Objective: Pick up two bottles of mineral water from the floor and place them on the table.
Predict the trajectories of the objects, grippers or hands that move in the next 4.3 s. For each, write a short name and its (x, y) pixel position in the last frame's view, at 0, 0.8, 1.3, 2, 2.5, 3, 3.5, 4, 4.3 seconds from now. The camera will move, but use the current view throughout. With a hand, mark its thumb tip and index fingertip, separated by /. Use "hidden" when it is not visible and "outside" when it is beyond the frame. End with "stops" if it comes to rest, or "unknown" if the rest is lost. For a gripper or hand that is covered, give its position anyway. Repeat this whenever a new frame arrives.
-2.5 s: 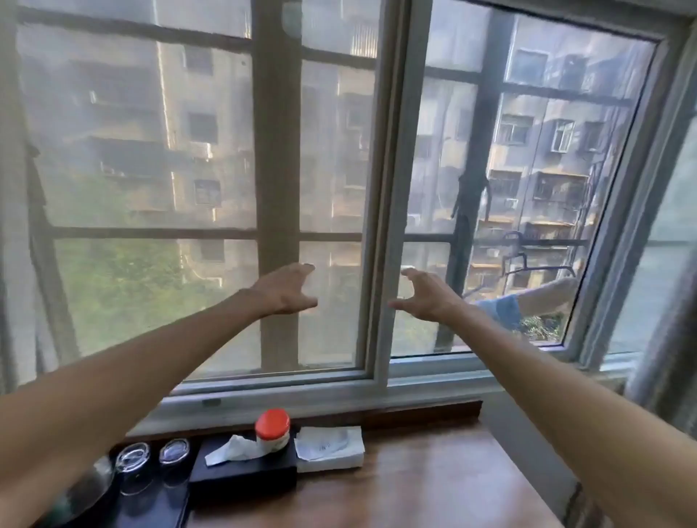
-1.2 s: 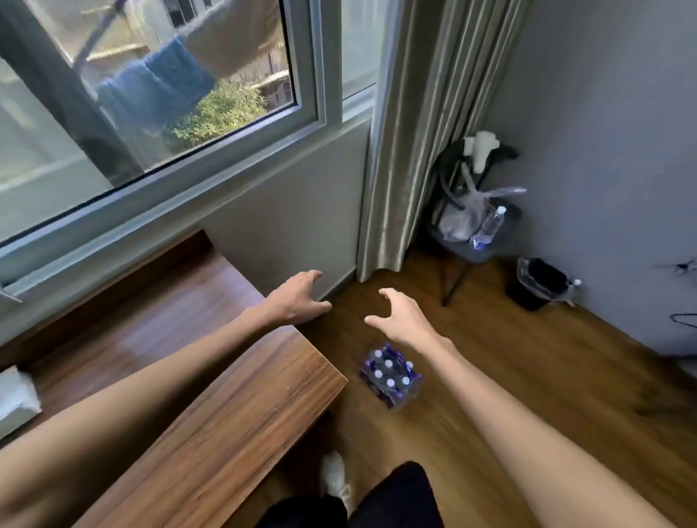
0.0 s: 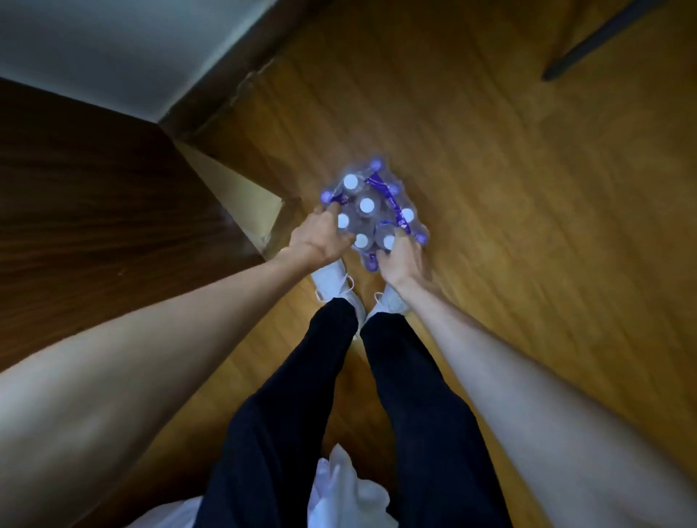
clear water bottle with white cap: (344, 222) (345, 227) (343, 227) (271, 389) hidden hidden hidden hidden hidden
clear water bottle with white cap: (387, 238) (385, 231) (382, 235) (380, 366) hidden hidden hidden hidden hidden
left hand: (354, 232)/(340, 213) (346, 219)/(341, 207) (346, 229)/(332, 206) (274, 471)/(148, 513) unknown
right hand: (380, 250)/(390, 236) (391, 236)/(401, 221) (373, 236)/(394, 231) (343, 448)/(424, 403) unknown

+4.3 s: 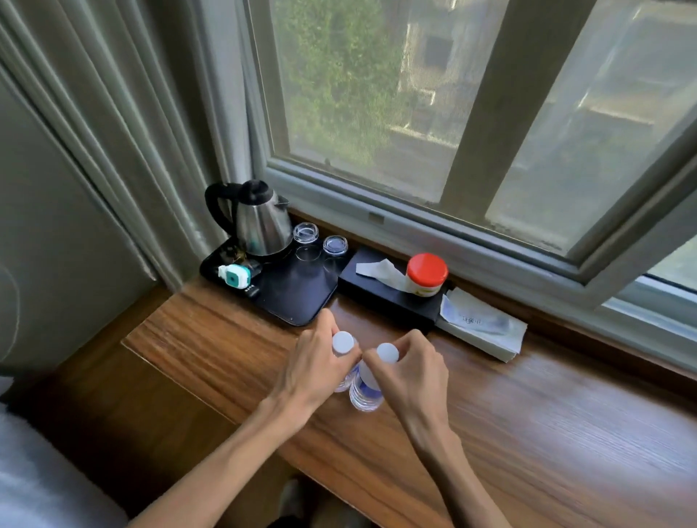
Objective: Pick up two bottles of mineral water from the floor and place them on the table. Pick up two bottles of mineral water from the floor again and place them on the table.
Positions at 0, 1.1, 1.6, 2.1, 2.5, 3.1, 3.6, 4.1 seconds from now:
clear water bottle with white cap: (343, 364) (364, 293) stops
clear water bottle with white cap: (371, 381) (390, 304) stops
left hand: (358, 344)/(333, 338) (377, 263)/(358, 256) (368, 271)/(359, 252) (492, 425)/(493, 391) outside outside outside outside
right hand: (368, 349)/(394, 358) (388, 268)/(404, 272) (392, 287)/(416, 274) (523, 455)/(557, 439) outside outside outside outside

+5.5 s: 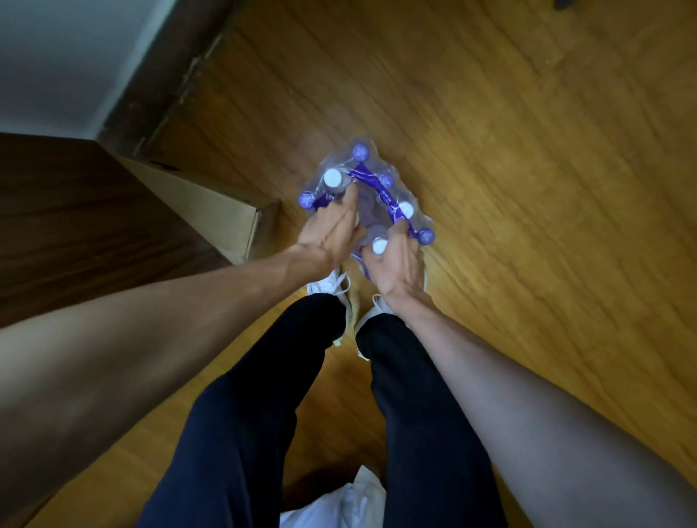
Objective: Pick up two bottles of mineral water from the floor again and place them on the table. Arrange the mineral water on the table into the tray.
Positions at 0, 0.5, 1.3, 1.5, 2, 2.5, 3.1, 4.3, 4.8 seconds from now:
clear water bottle with white cap: (357, 217) outside hidden hidden hidden hidden hidden hidden hidden
clear water bottle with white cap: (377, 241) (423, 506) hidden hidden hidden hidden hidden hidden hidden
left hand: (357, 224)/(354, 189) outside unknown
right hand: (368, 243)/(393, 232) (364, 465)/(462, 459) unknown

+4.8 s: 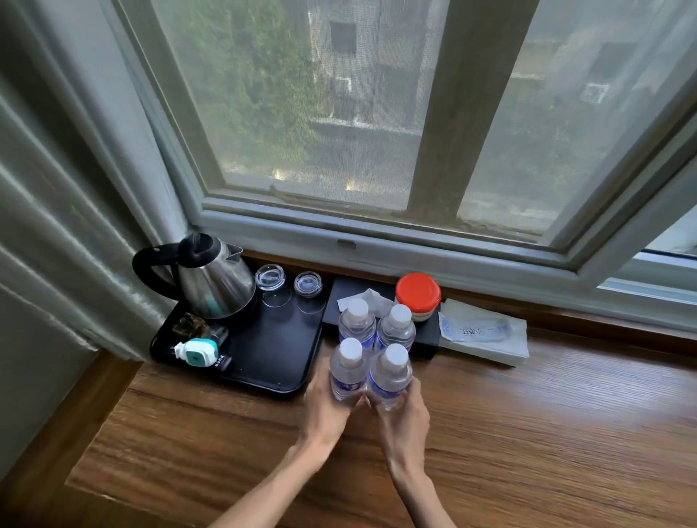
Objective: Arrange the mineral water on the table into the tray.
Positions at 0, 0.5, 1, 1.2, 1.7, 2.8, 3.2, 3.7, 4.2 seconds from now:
clear water bottle with white cap: (357, 326) (357, 326) (357, 326) (357, 326) (357, 326) (252, 348) (249, 321) stops
clear water bottle with white cap: (395, 330) (395, 330) (395, 330) (395, 330) (395, 330) (293, 348) (282, 326) stops
clear water bottle with white cap: (348, 371) (247, 333) (241, 287) (243, 280) stops
clear water bottle with white cap: (390, 377) (287, 333) (268, 294) (273, 287) (265, 282) stops
left hand: (373, 394)/(348, 363) (279, 355)/(254, 327) (270, 317)/(250, 301) (274, 310)/(255, 294) (290, 390)/(282, 356) (274, 363)/(248, 342) (259, 343)/(239, 326) stops
right hand: (367, 391)/(392, 374) (271, 352)/(302, 340) (269, 318)/(288, 311) (276, 316)/(295, 304) (310, 357)/(310, 349) (273, 366)/(298, 350) (258, 341)/(286, 329) (259, 337)/(291, 324) (262, 342)/(290, 323)

